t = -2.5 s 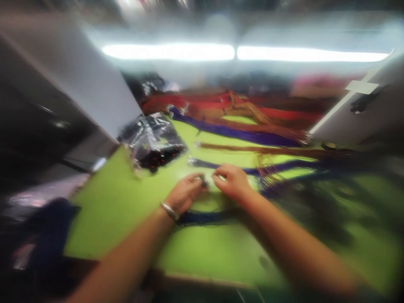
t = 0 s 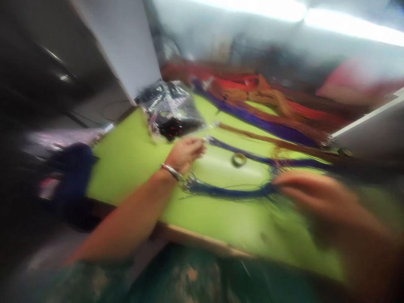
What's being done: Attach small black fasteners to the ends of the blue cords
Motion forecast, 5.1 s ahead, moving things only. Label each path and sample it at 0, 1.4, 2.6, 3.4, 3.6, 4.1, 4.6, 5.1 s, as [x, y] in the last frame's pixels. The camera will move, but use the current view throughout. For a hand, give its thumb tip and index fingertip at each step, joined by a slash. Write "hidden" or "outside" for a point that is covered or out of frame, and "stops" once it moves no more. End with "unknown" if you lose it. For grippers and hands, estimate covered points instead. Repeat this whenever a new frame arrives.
small black fastener: hidden hidden [201, 138] [216, 160] [216, 160] [218, 163] [220, 165] [216, 160]
pile of black fasteners: [172, 127] [164, 124] [178, 138] stops
thin blue cord: hidden [231, 186] [246, 179] [242, 180] [242, 180] [241, 181] [239, 181] [233, 177]
left hand: [203, 141]/[204, 142] [196, 120]/[188, 123] [204, 139]/[205, 135] [219, 162]/[219, 154] [219, 162]/[218, 155] [222, 164]/[220, 158] [223, 168]/[223, 161] [222, 162]/[220, 157]
right hand: [287, 193]/[280, 187] [213, 173]/[211, 178] [225, 164]/[226, 168] [226, 166]/[224, 169] [227, 166]/[225, 170] [223, 167]/[222, 170] [222, 170]/[222, 175] [224, 145]/[223, 146]

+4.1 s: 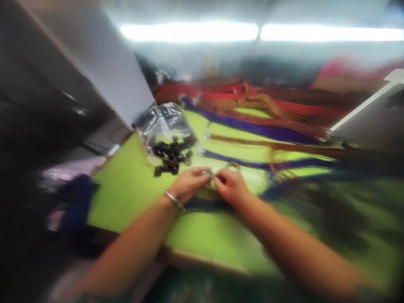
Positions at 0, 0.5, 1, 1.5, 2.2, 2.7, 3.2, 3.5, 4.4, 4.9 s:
thin blue cord: [235, 192] [234, 192] [225, 189] [226, 187] [230, 190] [232, 193] [232, 194] [233, 194] [232, 194] [226, 188]
thin blue cord: hidden hidden [238, 161] [238, 159] [242, 177] [242, 180] [242, 180] [244, 181] [241, 181] [229, 180]
left hand: [213, 177]/[212, 170] [215, 181]/[215, 173] [212, 176]/[211, 169] [208, 172]/[205, 159] [209, 172]/[211, 165] [212, 175]/[213, 167] [214, 179]/[215, 170] [215, 180]/[215, 170] [216, 179]/[216, 171] [212, 175]/[212, 167]
right hand: [216, 179]/[215, 183] [216, 182]/[217, 187] [217, 155]/[217, 156] [220, 152]/[219, 155] [222, 169]/[219, 173] [222, 176]/[220, 180] [221, 177]/[222, 182] [220, 177]/[224, 182] [222, 177]/[221, 183] [215, 144]/[214, 143]

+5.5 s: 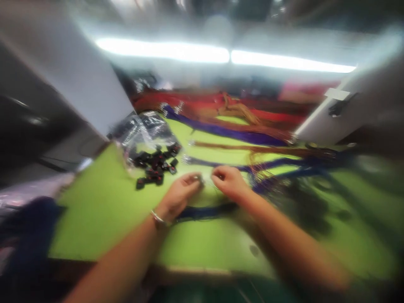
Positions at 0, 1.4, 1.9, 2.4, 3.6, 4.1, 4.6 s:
small black fastener: [200, 178] [207, 185] [315, 183] hidden hidden hidden hidden
small black fastener: hidden hidden hidden hidden hidden [161, 171] [149, 160]
thin blue cord: [224, 198] [226, 202] [281, 195] hidden hidden hidden hidden
thin blue cord: [227, 192] [229, 198] [280, 191] hidden hidden hidden hidden
thin brown cord: [237, 177] [233, 185] [280, 181] hidden hidden hidden hidden
left hand: [203, 183]/[203, 175] [206, 188]/[207, 180] [215, 208]/[219, 187] [182, 168]/[185, 166] [154, 170]/[155, 168] [161, 175]/[163, 170] [147, 157]/[150, 157]
right hand: [215, 177]/[212, 180] [212, 183]/[212, 187] [300, 184]/[296, 187] [321, 200]/[306, 194] [193, 209]/[191, 210] [192, 206]/[190, 209] [193, 205]/[195, 207]

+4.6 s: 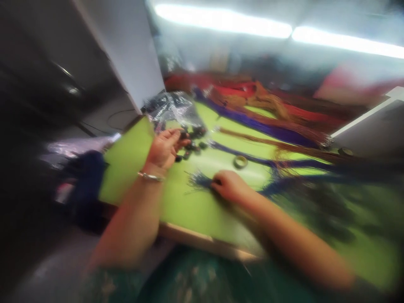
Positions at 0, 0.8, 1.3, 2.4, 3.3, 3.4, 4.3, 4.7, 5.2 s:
small black fastener: [182, 135] [207, 147] [216, 159] [219, 163] [221, 164] [220, 164] [219, 162] stops
thin blue cord: [230, 190] [230, 173] [237, 182] [234, 186] [234, 190] [234, 190] [224, 197] [219, 197] [227, 192]
thin blue cord: hidden hidden hidden hidden hidden hidden [246, 156] [244, 154] [256, 153]
left hand: [181, 132]/[183, 132] [209, 154]/[211, 143] [220, 161]/[221, 154] [222, 163]/[223, 156] [223, 165]/[222, 159] [223, 164]/[221, 160] [224, 163]/[222, 160] [222, 164]/[221, 162] [220, 162]/[218, 157]
right hand: [213, 185]/[214, 187] [220, 155]/[219, 160] [228, 163]/[228, 169] [229, 167]/[230, 175] [228, 166]/[231, 172] [228, 167]/[229, 174] [228, 151]/[228, 152] [230, 145]/[230, 149] [242, 144]/[239, 150]

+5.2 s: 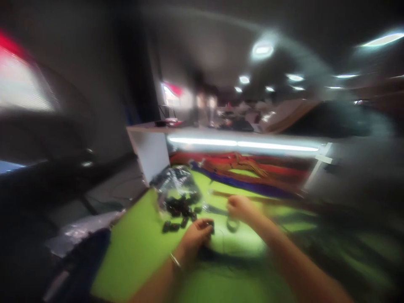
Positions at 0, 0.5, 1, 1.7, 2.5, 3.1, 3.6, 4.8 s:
thin blue cord: [243, 212] [244, 226] [244, 232] [243, 235] [241, 232] [243, 233] [242, 236] [222, 245]
right hand: [230, 206]/[229, 211] [222, 223]/[220, 225] [225, 229]/[229, 238] [225, 234]/[225, 241] [224, 226]/[225, 232] [224, 228]/[224, 233] [222, 230]/[222, 235] [218, 198]/[217, 196]

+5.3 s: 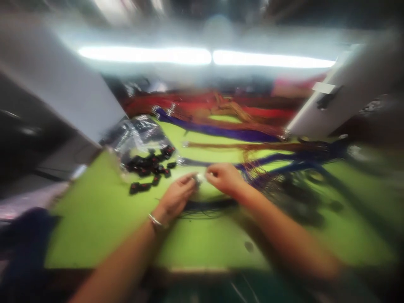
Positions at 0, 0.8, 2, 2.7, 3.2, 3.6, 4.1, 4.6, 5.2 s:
small black fastener: [196, 179] [197, 181] [204, 184] [257, 158] hidden hidden hidden hidden hidden
thin blue cord: [208, 215] [207, 216] [209, 216] [251, 194] hidden hidden hidden hidden hidden
thin blue cord: [215, 208] [214, 209] [215, 208] [253, 190] hidden hidden hidden hidden hidden
thin brown cord: [234, 173] [232, 173] [230, 181] [251, 172] hidden hidden hidden hidden hidden
thin blue cord: hidden hidden hidden hidden hidden hidden [197, 210] [203, 199] [204, 216]
left hand: [197, 181]/[199, 173] [199, 183]/[199, 177] [204, 187]/[205, 181] [202, 189]/[204, 180] [170, 169]/[175, 166] [160, 169]/[163, 166] [153, 168]/[156, 165] [163, 169]/[165, 170] [171, 179]/[176, 177]
right hand: [208, 175]/[206, 179] [209, 178]/[208, 183] [208, 184]/[208, 188] [258, 167]/[255, 166] [307, 202]/[302, 195] [205, 216]/[205, 218] [172, 222]/[174, 223] [200, 180]/[203, 184] [195, 193]/[197, 198]

